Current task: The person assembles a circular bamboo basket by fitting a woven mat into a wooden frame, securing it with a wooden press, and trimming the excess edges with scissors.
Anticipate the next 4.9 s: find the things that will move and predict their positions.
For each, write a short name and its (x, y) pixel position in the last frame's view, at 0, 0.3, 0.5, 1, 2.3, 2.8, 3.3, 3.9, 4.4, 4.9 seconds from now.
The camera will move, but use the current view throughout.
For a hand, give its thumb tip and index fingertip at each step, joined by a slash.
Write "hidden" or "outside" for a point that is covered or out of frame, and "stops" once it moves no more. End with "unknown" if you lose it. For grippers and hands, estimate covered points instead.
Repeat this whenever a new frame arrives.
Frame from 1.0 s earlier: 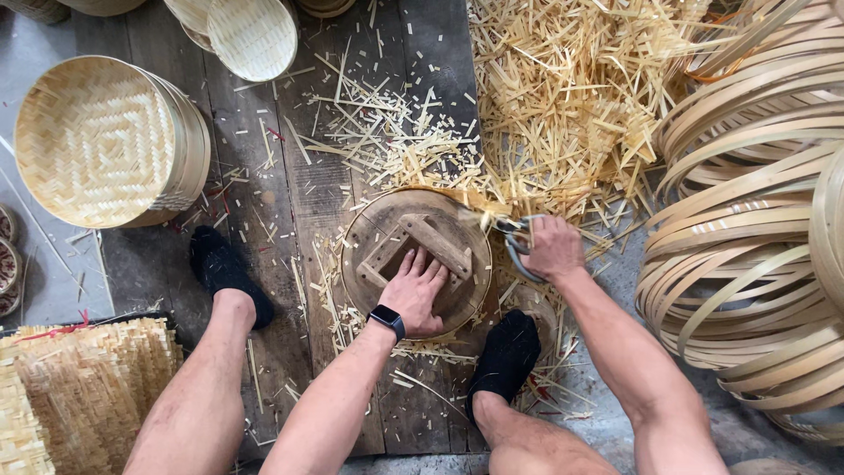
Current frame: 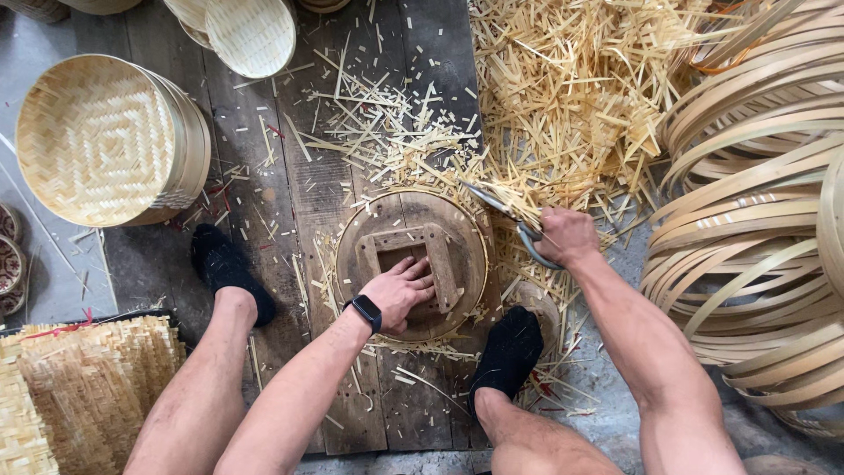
large metal scissors: (517, 224) (483, 215) (507, 200) (573, 279) (540, 211) stops
round wooden press with square handle: (411, 265) (410, 265) (409, 266) (414, 265) (414, 276) (412, 276) (414, 274) (420, 247) (420, 248) (457, 245)
round woven bamboo basket: (413, 267) (412, 266) (411, 267) (416, 265) (413, 271) (412, 275) (413, 274) (420, 248) (420, 250) (440, 229)
left hand: (397, 324)/(440, 282) (399, 327)/(439, 281) (402, 326)/(439, 281) (410, 323)/(445, 282) (472, 213)/(456, 207) (364, 220)/(356, 225) (343, 285)/(343, 288) (395, 316)/(387, 318) (374, 288)/(375, 293) (397, 298)/(391, 253)
right hand: (532, 230)/(552, 229) (503, 227)/(521, 211) (517, 210)/(533, 217) (577, 300)/(592, 297) (484, 263)/(488, 264) (476, 291)/(483, 292) (472, 292)/(477, 290) (489, 271)/(491, 272) (481, 265)/(491, 247) (496, 225)/(458, 232)

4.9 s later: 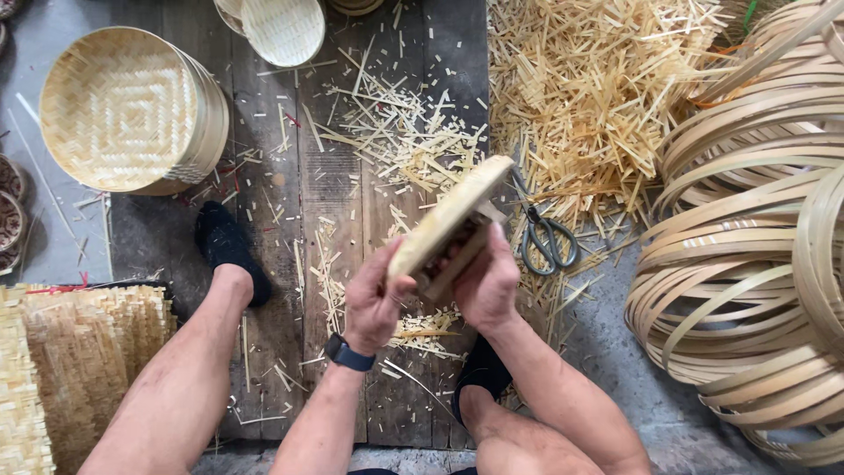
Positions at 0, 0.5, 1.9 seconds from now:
round wooden press with square handle: (459, 240) (475, 268) (426, 239)
round woven bamboo basket: (446, 219) (330, 175) (107, 97)
left hand: (401, 277)/(397, 237) (234, 172)/(260, 180) (179, 179)/(180, 156)
right hand: (499, 221)/(461, 227) (528, 266)/(493, 252) (480, 308)/(486, 316)

